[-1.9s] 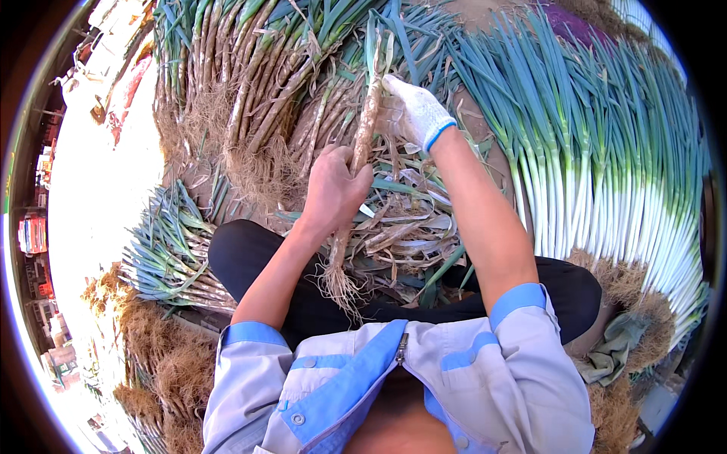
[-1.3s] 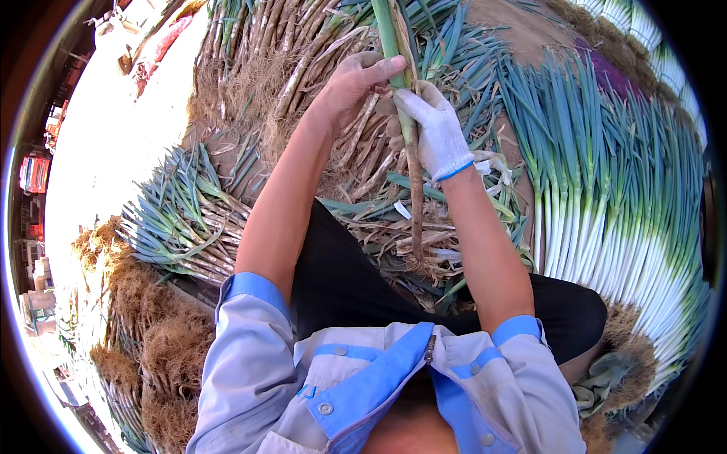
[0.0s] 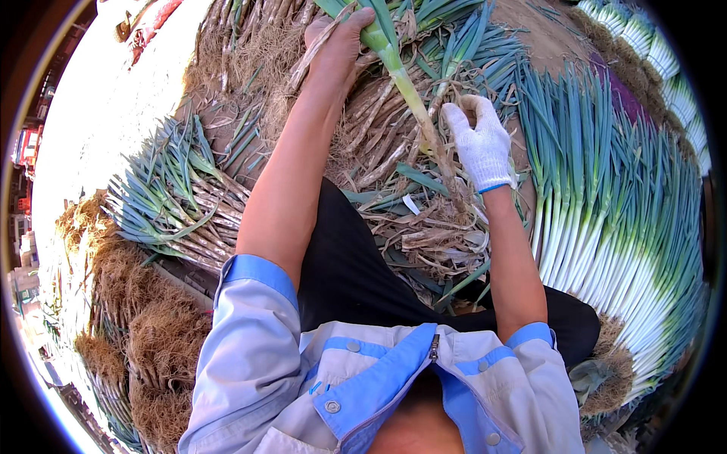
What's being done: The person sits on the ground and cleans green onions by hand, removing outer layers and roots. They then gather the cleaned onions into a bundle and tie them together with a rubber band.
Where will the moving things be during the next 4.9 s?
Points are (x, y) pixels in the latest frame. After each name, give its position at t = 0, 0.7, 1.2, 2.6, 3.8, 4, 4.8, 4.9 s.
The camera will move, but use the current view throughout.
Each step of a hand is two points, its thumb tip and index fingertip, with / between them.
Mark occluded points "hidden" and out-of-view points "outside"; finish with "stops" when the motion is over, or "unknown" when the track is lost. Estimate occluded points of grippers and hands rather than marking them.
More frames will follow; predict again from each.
thick green onion: (413, 100) (407, 81) (400, 82) (355, 74) (369, 85) (399, 94) (489, 83) (569, 101)
left hand: (377, 7)/(377, 2) (400, 23)/(403, 24) (343, 1)/outside (331, 22)/(331, 25) (376, 62)/(377, 49) (415, 75)/(415, 67) (435, 0)/outside (533, 11)/(526, 8)
right hand: (446, 110)/(467, 99) (399, 80)/(411, 68) (435, 121)/(449, 115) (384, 159)/(407, 106) (425, 47)/(434, 18) (449, 37)/(450, 32) (539, 194)/(543, 171) (593, 212)/(594, 197)

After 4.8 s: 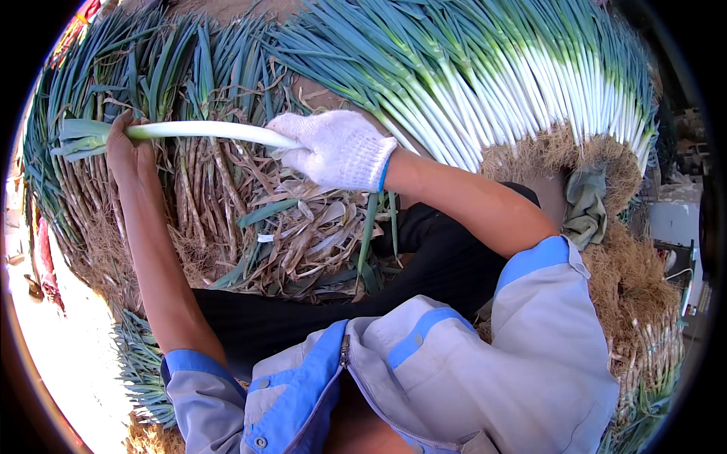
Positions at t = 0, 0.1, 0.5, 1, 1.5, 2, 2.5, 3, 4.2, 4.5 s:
thick green onion: (187, 129) (244, 54) (488, 93) hidden hidden hidden hidden hidden hidden hidden
thick green onion: hidden hidden hidden (205, 159) (208, 160) (209, 152) (213, 150) (198, 199) (154, 202) (148, 208)
left hand: (126, 113)/(127, 113) (172, 29)/(172, 31) (280, 86)/(270, 103) (219, 192)/(208, 205) (231, 188)/(222, 197) (227, 192)/(219, 199) (233, 179)/(231, 191) (143, 185)/(154, 188) (106, 176)/(118, 164) (95, 175)/(104, 162)
right hand: (288, 158)/(279, 134) (360, 102)/(356, 85) (505, 125)/(509, 120) (462, 84)/(479, 65) (422, 56)/(439, 47) (390, 47)/(411, 33) (235, 121)/(239, 128) (198, 200)/(188, 191) (154, 214)/(146, 191) (153, 212)/(146, 198)

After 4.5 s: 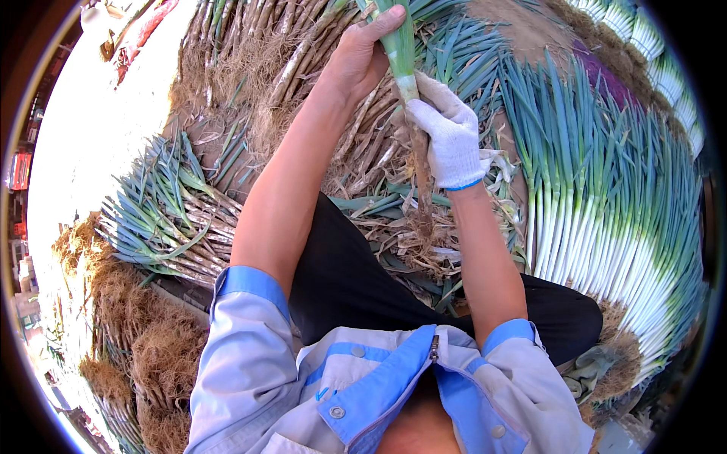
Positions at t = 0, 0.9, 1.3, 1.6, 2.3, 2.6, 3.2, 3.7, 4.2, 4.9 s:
thick green onion: (409, 93) (386, 92) (376, 99) (381, 76) (378, 90) (369, 94) (376, 89) (354, 68) (297, 76) (365, 57)
left hand: (398, 10)/(408, 14) (368, 15)/(363, 12) (346, 14)/(341, 10) (366, 13)/(359, 12) (328, 4)/(329, 4) outside/(323, 2) (369, 28)/(360, 33) (344, 27)/(337, 27) (256, 35)/(248, 40) outside
right hand: (414, 103)/(409, 83) (394, 104)/(405, 81) (432, 141)/(440, 137) (382, 94)/(391, 79) (435, 101)/(446, 81) (416, 128)/(411, 126) (389, 133)/(389, 88) (412, 113)/(402, 108) (483, 246)/(485, 239) (580, 156)/(576, 129)

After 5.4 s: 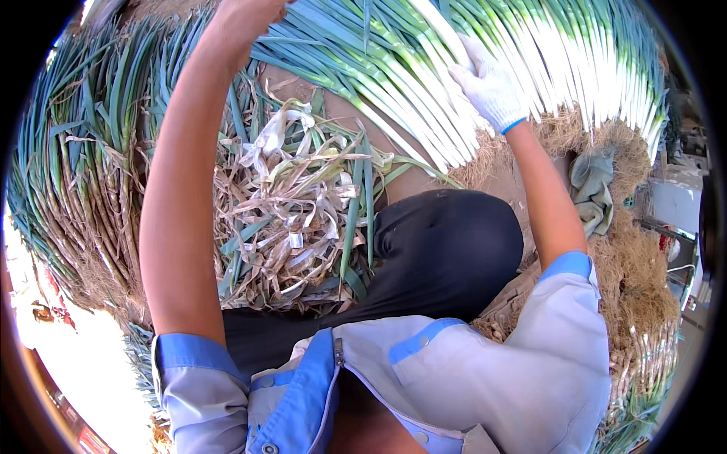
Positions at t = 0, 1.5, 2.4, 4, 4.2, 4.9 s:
thin green onion: hidden (238, 146) (216, 152) (215, 372) (213, 373) (196, 380)
left hand: outside (222, 183)/(223, 194) (191, 228)/(188, 238) (220, 360)/(226, 360) (218, 355)/(223, 355) (206, 373)/(211, 379)
right hand: (452, 69)/(458, 35) (218, 134)/(224, 133) (183, 119)/(185, 110) (155, 301)/(155, 287) (173, 257)/(175, 243) (214, 239)/(218, 225)

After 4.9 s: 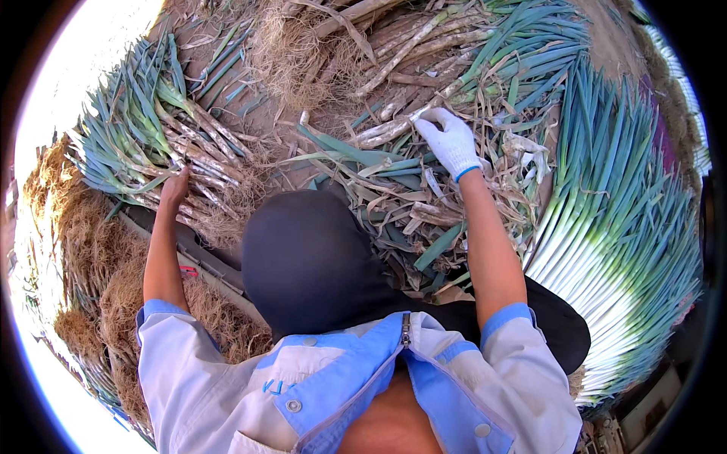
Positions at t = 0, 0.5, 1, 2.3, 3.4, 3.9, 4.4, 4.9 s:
bunch of unpeeled green onions: (420, 111) (420, 111) (450, 117) (445, 65) (433, 47) (444, 61) (431, 81) (408, 90)
left hand: (188, 165)/(181, 172) (381, 122)/(368, 113) (403, 164)/(400, 155) (362, 89)/(351, 86) (372, 75)/(359, 66) (376, 91)/(362, 80) (383, 113)/(363, 86) (344, 143)/(329, 111)
right hand: (422, 127)/(429, 121) (444, 164)/(451, 158) (444, 101)/(445, 90) (553, 224)/(552, 210) (411, 142)/(418, 137) (418, 112)/(434, 127) (443, 73)/(432, 66) (390, 104)/(388, 83)

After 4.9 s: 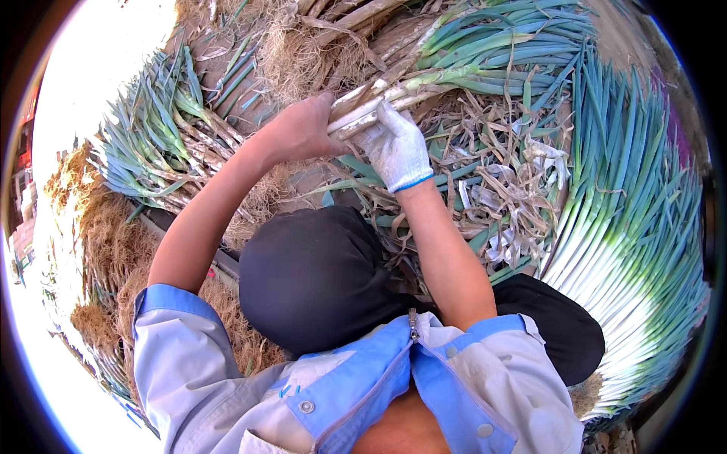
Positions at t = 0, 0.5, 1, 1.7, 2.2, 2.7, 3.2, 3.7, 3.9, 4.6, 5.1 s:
bunch of unpeeled green onions: (398, 89) (392, 117) (175, 124) (192, 168) (192, 176) (183, 140) stops
slender pale green onion: (418, 36) (418, 36) (418, 36) (418, 36) (418, 36) (418, 36) (418, 36) (433, 27) (429, 32) (473, 51) (474, 47)
thin brown-skinned green onion: hidden hidden hidden hidden hidden hidden hidden (466, 35) (466, 35) (466, 35) (449, 75)
left hand: (339, 146)/(323, 116) (333, 174)/(323, 150) (230, 164)/(220, 157) (228, 165)/(226, 181) (201, 189)/(205, 203) (212, 166)/(200, 177) (256, 141)/(249, 146) (383, 104)/(374, 98) (382, 114)/(372, 109) (389, 73)/(385, 61) (426, 80)/(408, 72)
right hand: (382, 104)/(380, 85) (415, 83)/(396, 80) (176, 165)/(173, 116) (376, 143)/(381, 124) (405, 152)/(409, 138) (421, 144)/(424, 135) (439, 133)/(444, 132) (430, 65)/(444, 74) (396, 37)/(437, 58) (453, 82)/(455, 84) (446, 64)/(448, 63)

